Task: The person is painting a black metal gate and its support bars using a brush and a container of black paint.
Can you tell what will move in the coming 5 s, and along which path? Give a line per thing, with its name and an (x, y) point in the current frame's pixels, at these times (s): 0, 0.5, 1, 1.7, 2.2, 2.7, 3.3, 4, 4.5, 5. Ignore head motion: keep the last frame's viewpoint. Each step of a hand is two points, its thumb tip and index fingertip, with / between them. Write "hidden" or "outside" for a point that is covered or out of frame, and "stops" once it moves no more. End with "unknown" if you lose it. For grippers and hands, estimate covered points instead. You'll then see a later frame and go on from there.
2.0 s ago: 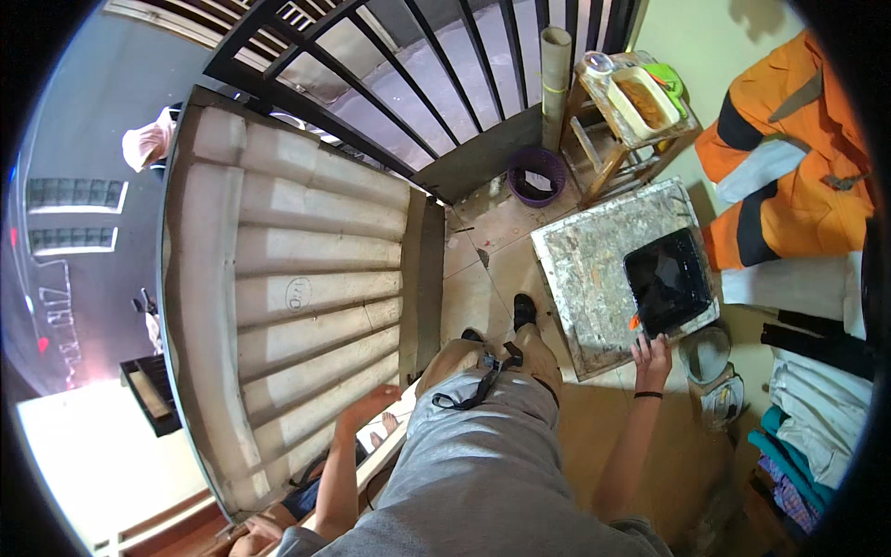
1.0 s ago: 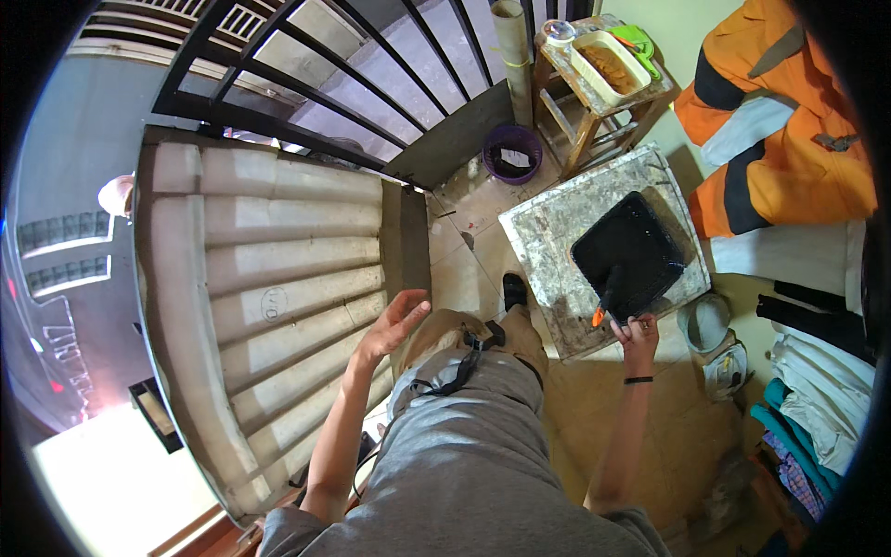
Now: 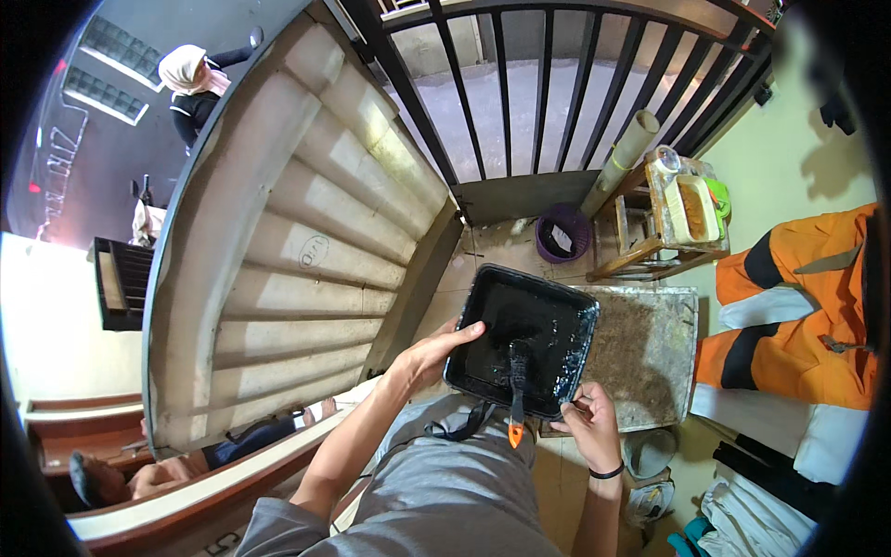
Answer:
black square paint container: (522, 341) (479, 317) (418, 271) (118, 265) (84, 296) (83, 316) (73, 299) (95, 264) (137, 235) (179, 169)
black metal gate leaf with beige backing panel: (299, 244) (299, 244) (299, 244) (299, 244) (322, 254) (302, 291) (265, 253) (228, 307) (214, 318) (224, 279)
left hand: (481, 324)/(488, 321) (432, 310)/(446, 315) (357, 277)/(387, 282) (68, 334)/(76, 285) (51, 342)/(54, 307) (48, 331)/(57, 315) (44, 320)/(53, 309) (78, 265)/(88, 254) (115, 227)/(129, 216) (155, 157)/(166, 150)
right hand: (562, 406)/(572, 400) (551, 353)/(553, 349) (553, 354)/(550, 346) (549, 345)/(548, 335) (211, 478)/(184, 445) (181, 442)/(161, 433) (144, 387)/(134, 355) (156, 383)/(140, 355) (133, 361)/(133, 361) (144, 333)/(127, 290)

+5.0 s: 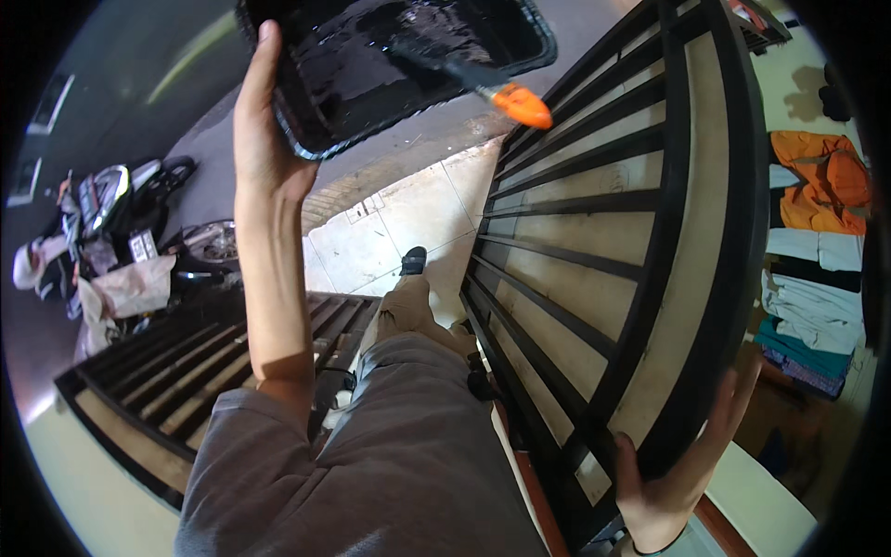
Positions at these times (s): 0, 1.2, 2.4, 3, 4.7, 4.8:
black square paint container: (397, 63) outside outside outside outside outside
paintbrush with orange-tipped handle: (466, 77) (466, 77) outside outside outside outside
black metal gate leaf with beige backing panel: (613, 265) (621, 131) (626, 111) stops
left hand: (264, 36)/(308, 19) outside outside outside outside outside
right hand: (639, 439)/(732, 371) (741, 222)/(782, 246) outside outside outside outside

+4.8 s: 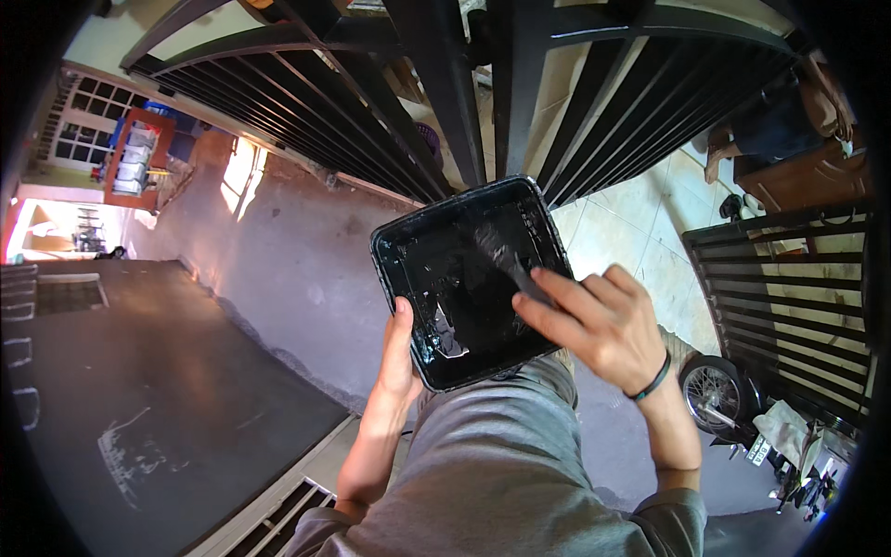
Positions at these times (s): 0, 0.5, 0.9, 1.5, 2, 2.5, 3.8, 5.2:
black square paint container: (469, 281) (452, 288) (423, 282) (359, 286) (333, 294) (333, 300) (329, 306) (315, 311)
paintbrush with orange-tipped handle: (526, 283) (511, 288) (438, 313) (564, 160) (566, 59) (541, 152) (558, 103) (537, 16)
left hand: (394, 296)/(440, 283) (395, 317)/(427, 296) (367, 318)/(394, 290) (283, 323)/(325, 286) (270, 356)/(293, 308) (273, 366)/(293, 319) (271, 383)/(288, 333) (261, 390)/(277, 334)
right hand: (563, 317)/(531, 295) (515, 289)/(513, 266) (453, 317)/(456, 291) (596, 222)/(602, 178) (605, 141)/(613, 94) (552, 193)/(556, 164) (577, 138)/(581, 108) (557, 100)/(566, 50)

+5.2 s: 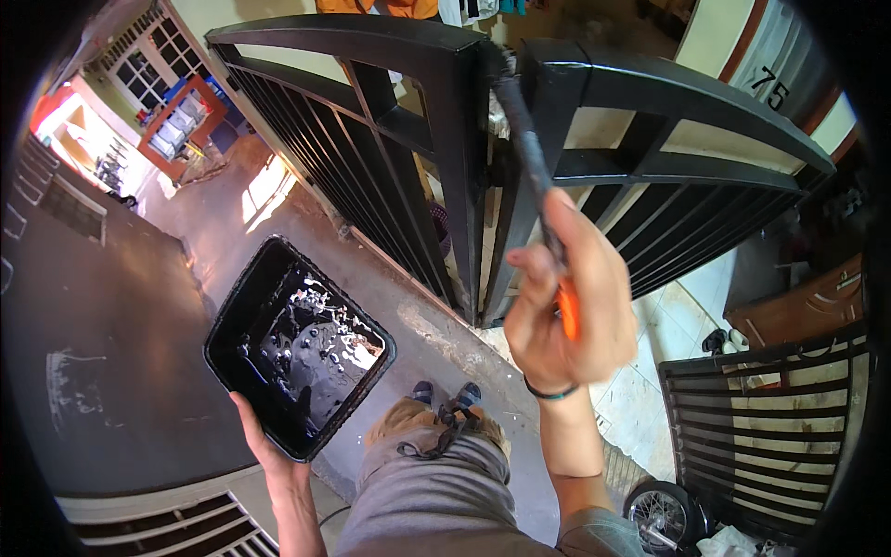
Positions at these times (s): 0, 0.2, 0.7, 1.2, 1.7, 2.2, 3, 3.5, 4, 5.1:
black square paint container: (298, 348) (301, 348) (296, 347) (291, 349) (289, 347) (288, 350) (295, 354) (286, 367) (280, 370) (288, 360)
paintbrush with orange-tipped handle: (536, 181) (503, 253) (504, 283) (506, 278) (526, 272) (522, 280) (494, 295) (510, 273) (527, 251) (534, 243)
left hand: (229, 395)/(258, 354) (230, 395)/(258, 356) (227, 390)/(252, 352) (222, 388)/(246, 355) (219, 389)/(241, 354) (220, 390)/(245, 354) (221, 396)/(246, 362) (222, 398)/(246, 373) (215, 399)/(238, 370) (220, 395)/(244, 359)
right hand: (535, 249)/(552, 211) (505, 301)/(520, 271) (504, 324)/(517, 301) (508, 315)/(517, 296) (533, 299)/(540, 276) (531, 302)/(534, 282) (503, 318)/(503, 301) (517, 310)/(520, 293) (526, 294)/(538, 272) (523, 287)/(545, 258)

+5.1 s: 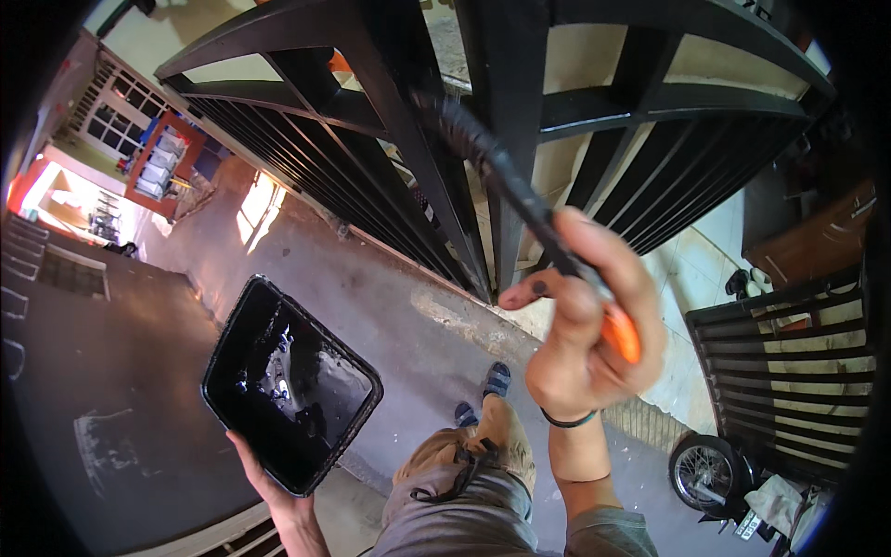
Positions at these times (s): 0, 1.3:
black square paint container: (291, 384) (295, 352)
paintbrush with orange-tipped handle: (529, 212) (576, 42)
left hand: (226, 435)/(247, 391) (227, 402)/(262, 361)
right hand: (525, 272)/(548, 230) (689, 211)/(680, 78)

